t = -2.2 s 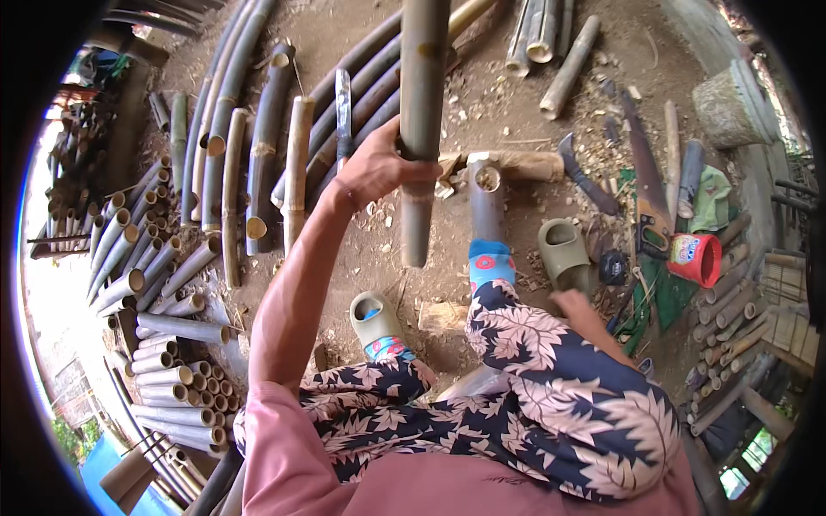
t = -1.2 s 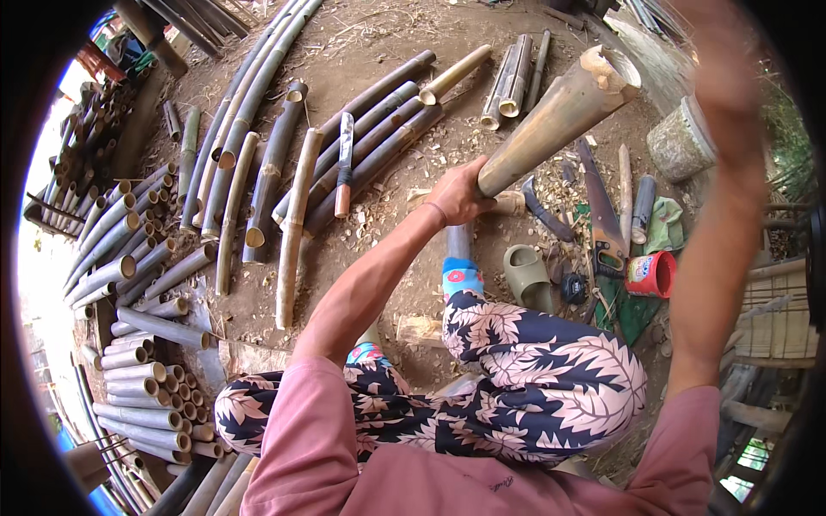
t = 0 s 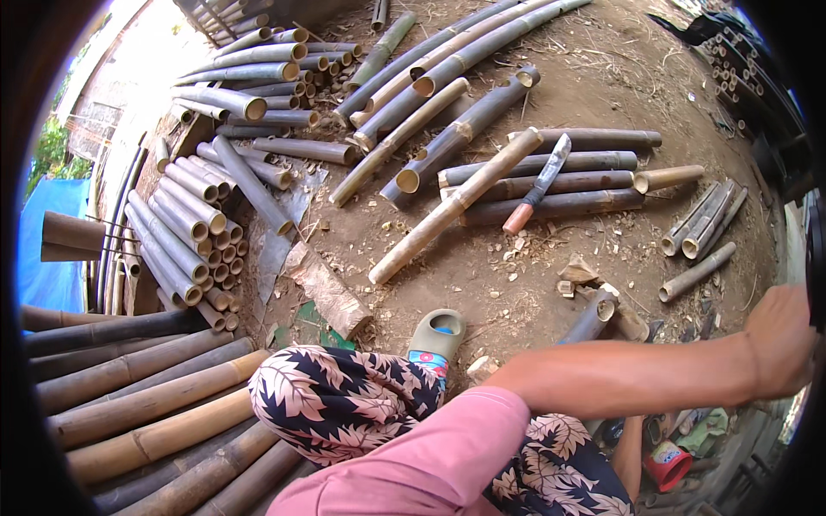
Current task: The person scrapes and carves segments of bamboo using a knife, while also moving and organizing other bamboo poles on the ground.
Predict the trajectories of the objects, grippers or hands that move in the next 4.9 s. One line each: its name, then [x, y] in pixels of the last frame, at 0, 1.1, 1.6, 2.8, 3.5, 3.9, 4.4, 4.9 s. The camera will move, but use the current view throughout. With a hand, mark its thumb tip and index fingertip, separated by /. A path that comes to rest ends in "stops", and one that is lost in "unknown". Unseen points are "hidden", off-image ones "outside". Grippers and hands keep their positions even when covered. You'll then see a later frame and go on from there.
tan-brown bamboo pole: hidden [500, 277] [500, 277] [534, 266] [581, 301] stops
greenish bamboo pole: [398, 139] [403, 139] [444, 147] [677, 382] [618, 379] [590, 292] [585, 251] [600, 275]
pale beige bamboo pole: [454, 206] [454, 206] [454, 206] [454, 206] [454, 206] [454, 206] [454, 206] [453, 189]
left hand: [792, 352]/[801, 296] [352, 208]/[335, 188] [437, 204]/[439, 213] [478, 296]/[470, 280] [597, 379]/[645, 367] [601, 323]/[607, 289] [632, 222]/[616, 236] [399, 255]/[383, 238]
right hand: [635, 371]/[654, 358] [592, 449]/[607, 435] [583, 406]/[596, 390] [657, 438]/[664, 409] [645, 433]/[641, 386] [644, 423]/[632, 411] [575, 394]/[589, 359] [594, 328]/[583, 312]

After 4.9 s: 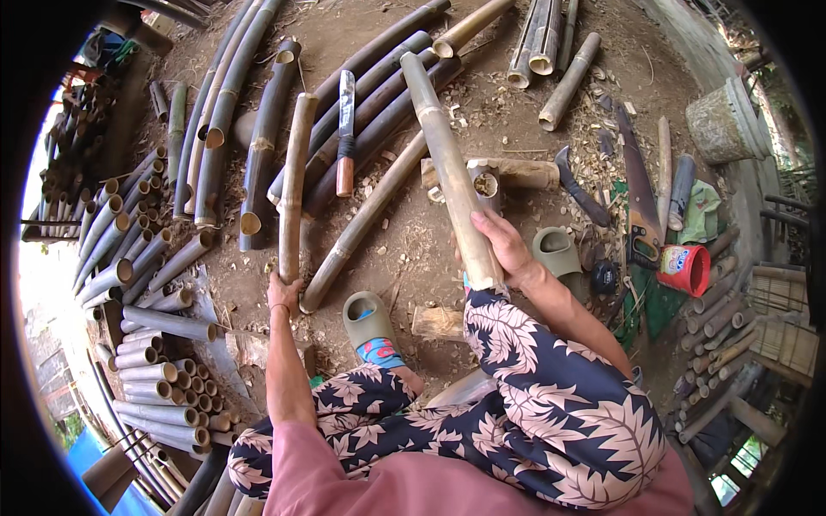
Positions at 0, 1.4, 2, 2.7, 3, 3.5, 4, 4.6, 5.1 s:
greenish bamboo pole: [447, 161] [452, 181] [469, 151] [475, 86] [524, 86] [521, 103] [455, 143] [460, 159] [362, 98]
pale beige bamboo pole: [292, 193] [315, 192] [250, 201] [262, 205] stops
curved knife with dark handle: [578, 192] [578, 192] [578, 192] [578, 192] [578, 192] [578, 192] [571, 188] [604, 201] [603, 204]
left hand: [299, 277]/[280, 274] [332, 250]/[345, 244] [294, 248]/[263, 250] [525, 93]/[492, 65] [576, 100]/[541, 73] [570, 123]/[533, 90] [527, 144]/[493, 99] [506, 167]/[469, 112] [399, 90]/[373, 84]
right hand: [474, 214]/[458, 206] [484, 231]/[454, 245] [486, 278]/[485, 251] [523, 260]/[541, 223] [548, 289]/[562, 260] [557, 255]/[571, 229] [574, 205]/[577, 189] [592, 208]/[601, 192] [590, 213]/[591, 194]

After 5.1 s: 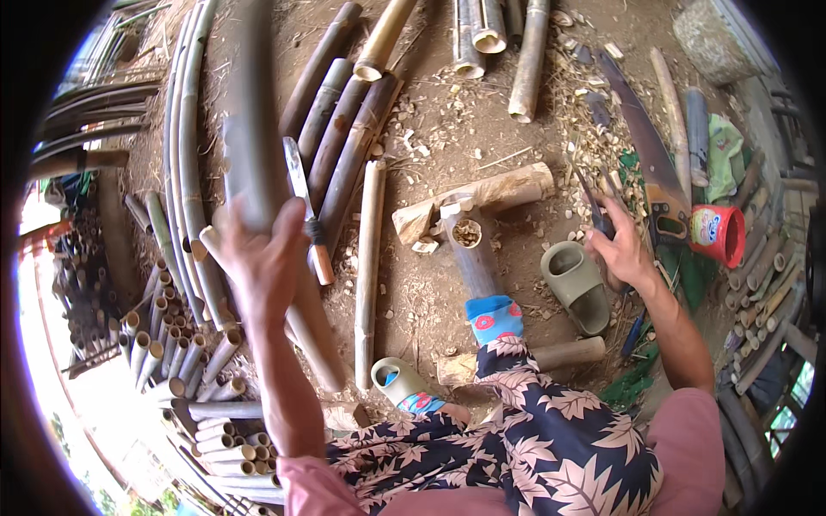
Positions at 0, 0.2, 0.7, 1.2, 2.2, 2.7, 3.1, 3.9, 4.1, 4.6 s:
greenish bamboo pole: [271, 226] [329, 236] [348, 232] stops
curved knife with dark handle: [600, 219] [578, 229] [490, 261] [474, 267] [461, 272] [461, 221] [454, 209] [482, 256] [472, 231] [492, 249]
left hand: [295, 217]/[271, 206] [350, 229]/[317, 217] [481, 279]/[524, 275] [484, 266]/[502, 269] [472, 271]/[475, 292] [475, 231]/[494, 242] [460, 233]/[474, 222] [483, 253]/[495, 284] [476, 236]/[502, 253] [512, 302]/[509, 283]
right hand: [587, 228]/[584, 199] [571, 246]/[568, 220] [532, 283]/[516, 254] [507, 298]/[495, 266] [472, 308]/[474, 272] [506, 244]/[493, 231] [491, 235]/[496, 226] [497, 289]/[489, 261] [503, 257]/[500, 238] [493, 260]/[503, 252]

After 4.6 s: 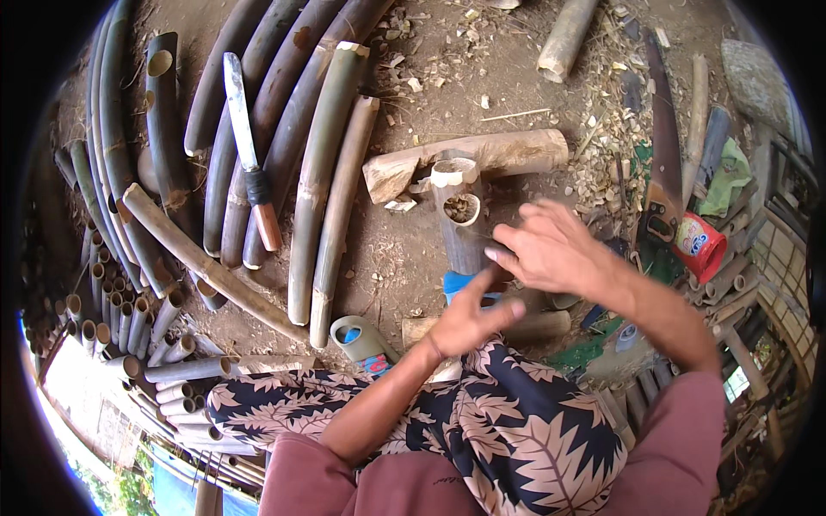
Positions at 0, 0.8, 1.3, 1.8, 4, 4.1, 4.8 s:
curved knife with dark handle: [514, 252] [475, 196] [418, 241] [459, 268] [427, 261] [431, 263] [424, 245]
left hand: [513, 299]/[506, 265] [407, 217]/[404, 208] [363, 274]/[368, 257] [438, 307]/[433, 286] [380, 296]/[387, 276] [383, 300]/[390, 279] [410, 277]/[399, 256]
right hand: [501, 246]/[510, 237] [481, 209]/[454, 204] [436, 253]/[418, 253] [464, 248]/[450, 256] [444, 259]/[429, 259] [445, 260]/[432, 260] [414, 247]/[409, 248]

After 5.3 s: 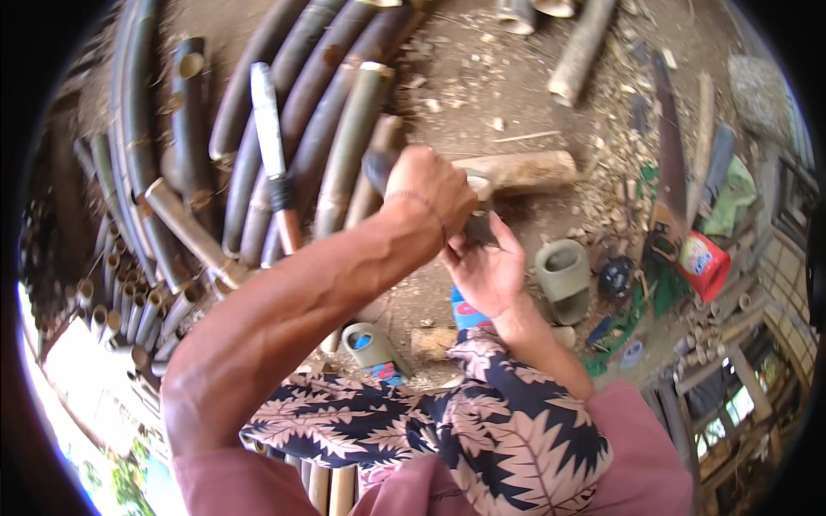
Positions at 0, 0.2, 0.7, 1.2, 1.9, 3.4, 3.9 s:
greenish bamboo pole: [341, 181] [341, 181] [349, 197] [368, 236] [569, 390] [587, 377] [603, 378]
curved knife with dark handle: [467, 219] [468, 295] [615, 182] [604, 344] stops
left hand: [447, 210]/[433, 210] [458, 344]/[425, 325] [363, 198]/[337, 175] [333, 159]/[363, 151] [612, 406]/[631, 336] [572, 396]/[612, 362] [568, 401]/[624, 373]
right hand: [496, 215]/[474, 210] [482, 278]/[468, 273] [607, 184]/[624, 168] [524, 356]/[509, 318] [576, 309]/[602, 261] unknown

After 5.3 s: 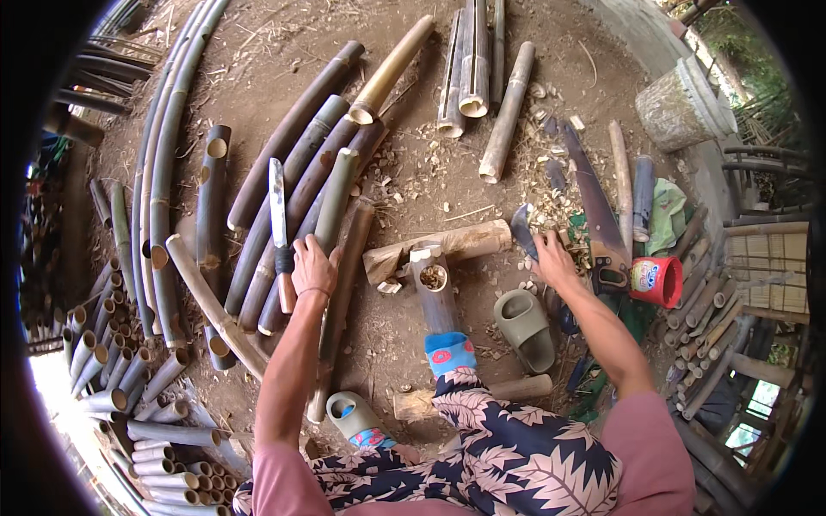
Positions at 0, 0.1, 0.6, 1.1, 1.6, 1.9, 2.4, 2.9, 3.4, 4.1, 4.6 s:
curved knife with dark handle: [530, 245] [541, 247] [483, 335] [473, 349] [447, 354] [477, 315] [464, 277] [449, 356] [414, 370] [412, 362] [417, 360]
left hand: [338, 249]/[314, 241] [334, 251]/[312, 236] [468, 314]/[494, 311] [458, 310]/[472, 309] [439, 311]/[437, 339] [462, 283]/[479, 295] [418, 275]/[452, 276] [392, 361]/[393, 339] [375, 360]/[379, 340] [360, 344]/[367, 327] [366, 348]/[373, 327]
right hand: [534, 259]/[540, 239] [541, 260]/[548, 238] [507, 319]/[491, 292] [484, 329]/[477, 307] [438, 345]/[440, 317] [481, 303]/[472, 282] [458, 287]/[463, 284] [437, 312]/[425, 314] [416, 323]/[407, 330] [415, 318]/[401, 323] [420, 312]/[405, 316]

